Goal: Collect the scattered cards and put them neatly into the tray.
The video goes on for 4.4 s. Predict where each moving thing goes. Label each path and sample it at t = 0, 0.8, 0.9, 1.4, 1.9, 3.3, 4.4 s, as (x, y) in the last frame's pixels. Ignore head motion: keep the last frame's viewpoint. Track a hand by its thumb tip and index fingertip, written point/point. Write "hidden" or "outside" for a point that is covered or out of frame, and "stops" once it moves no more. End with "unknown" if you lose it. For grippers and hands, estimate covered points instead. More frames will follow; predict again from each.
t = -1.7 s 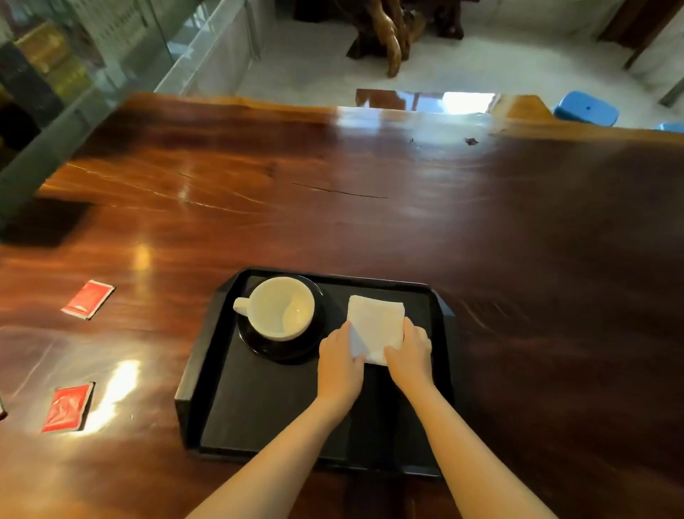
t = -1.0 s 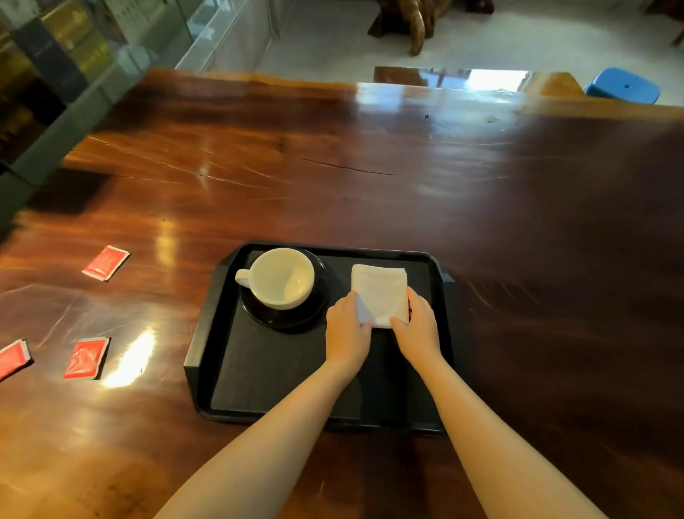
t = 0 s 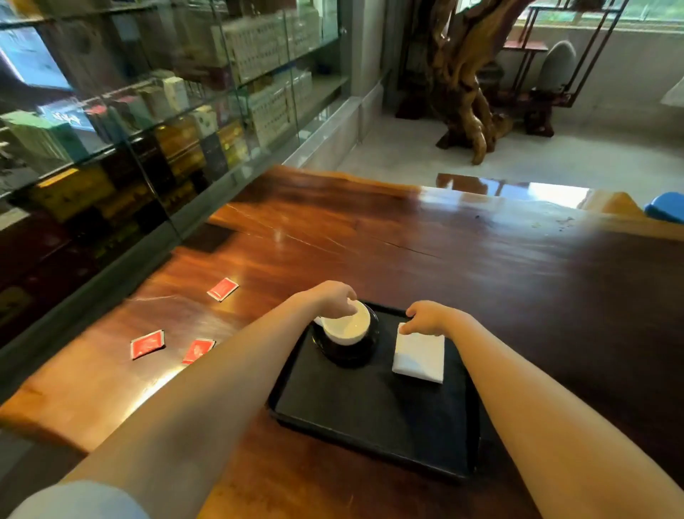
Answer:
red card-like packet: (147, 344) (147, 344) (147, 344) (153, 342) (161, 349) (144, 328) (145, 345)
red card-like packet: (199, 351) (199, 351) (199, 351) (197, 353) (202, 353) (150, 318) (158, 328)
red card-like packet: (222, 289) (222, 289) (222, 289) (222, 289) (222, 289) (222, 289) (173, 294)
left hand: (356, 308)/(354, 299) (130, 338)/(138, 331) (124, 344)/(130, 336) (147, 354)/(150, 327) (158, 348)/(163, 342) (143, 314)/(152, 313) (149, 318)/(160, 318)
right hand: (399, 329)/(408, 317) (213, 322)/(224, 311) (203, 325)/(212, 314) (195, 349)/(198, 325) (199, 349)/(206, 337) (221, 296)/(225, 277) (168, 282)/(161, 280)

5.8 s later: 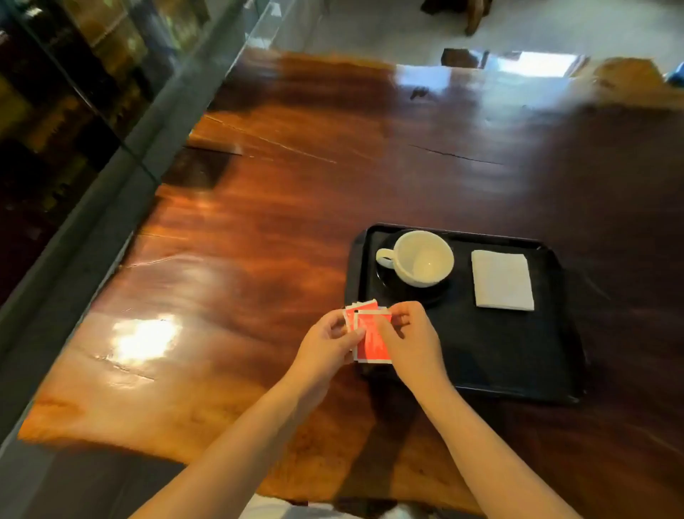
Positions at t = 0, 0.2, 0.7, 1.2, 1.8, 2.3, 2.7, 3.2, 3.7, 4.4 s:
red card-like packet: hidden hidden (522, 364) (482, 333) (478, 350) (477, 351) (475, 349) (480, 350) (473, 349) (493, 350)
red card-like packet: (361, 319) (435, 344) (518, 372) (479, 341) (465, 346) (465, 347) (462, 348) (464, 346) (461, 346) (468, 348)
red card-like packet: (373, 336) (436, 356) (501, 373) (464, 343) (449, 345) (443, 346) stops
left hand: (364, 323)/(365, 313) (433, 350)/(446, 338) (496, 347)/(510, 360) (472, 332)/(468, 329) (445, 342)/(440, 317) (445, 354)/(439, 320) (441, 355)/(438, 324) (453, 360)/(441, 323) (458, 366)/(450, 321) (459, 367)/(452, 321)
right hand: (377, 313)/(385, 307) (465, 328)/(453, 308) (527, 354)/(521, 346) (478, 326)/(478, 312) (476, 345)/(475, 322) (474, 345)/(475, 321) (473, 343)/(476, 319) (475, 347)/(482, 318) (465, 367)/(466, 325) (484, 369)/(490, 322)

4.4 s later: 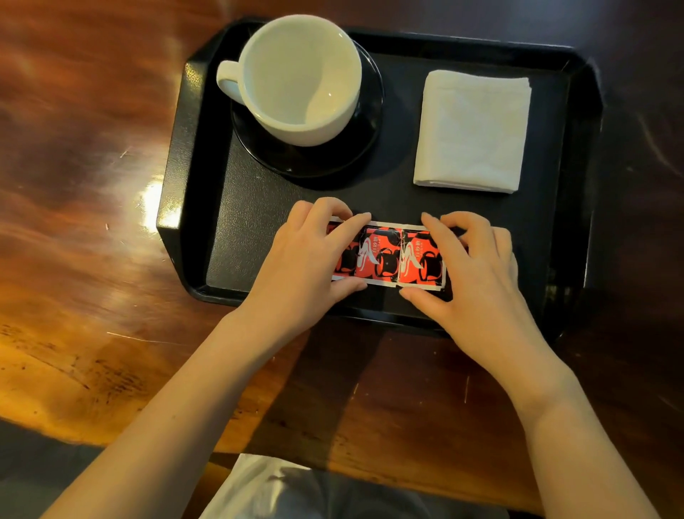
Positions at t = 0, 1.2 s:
left hand: (362, 282)/(362, 208) (328, 259)/(322, 195)

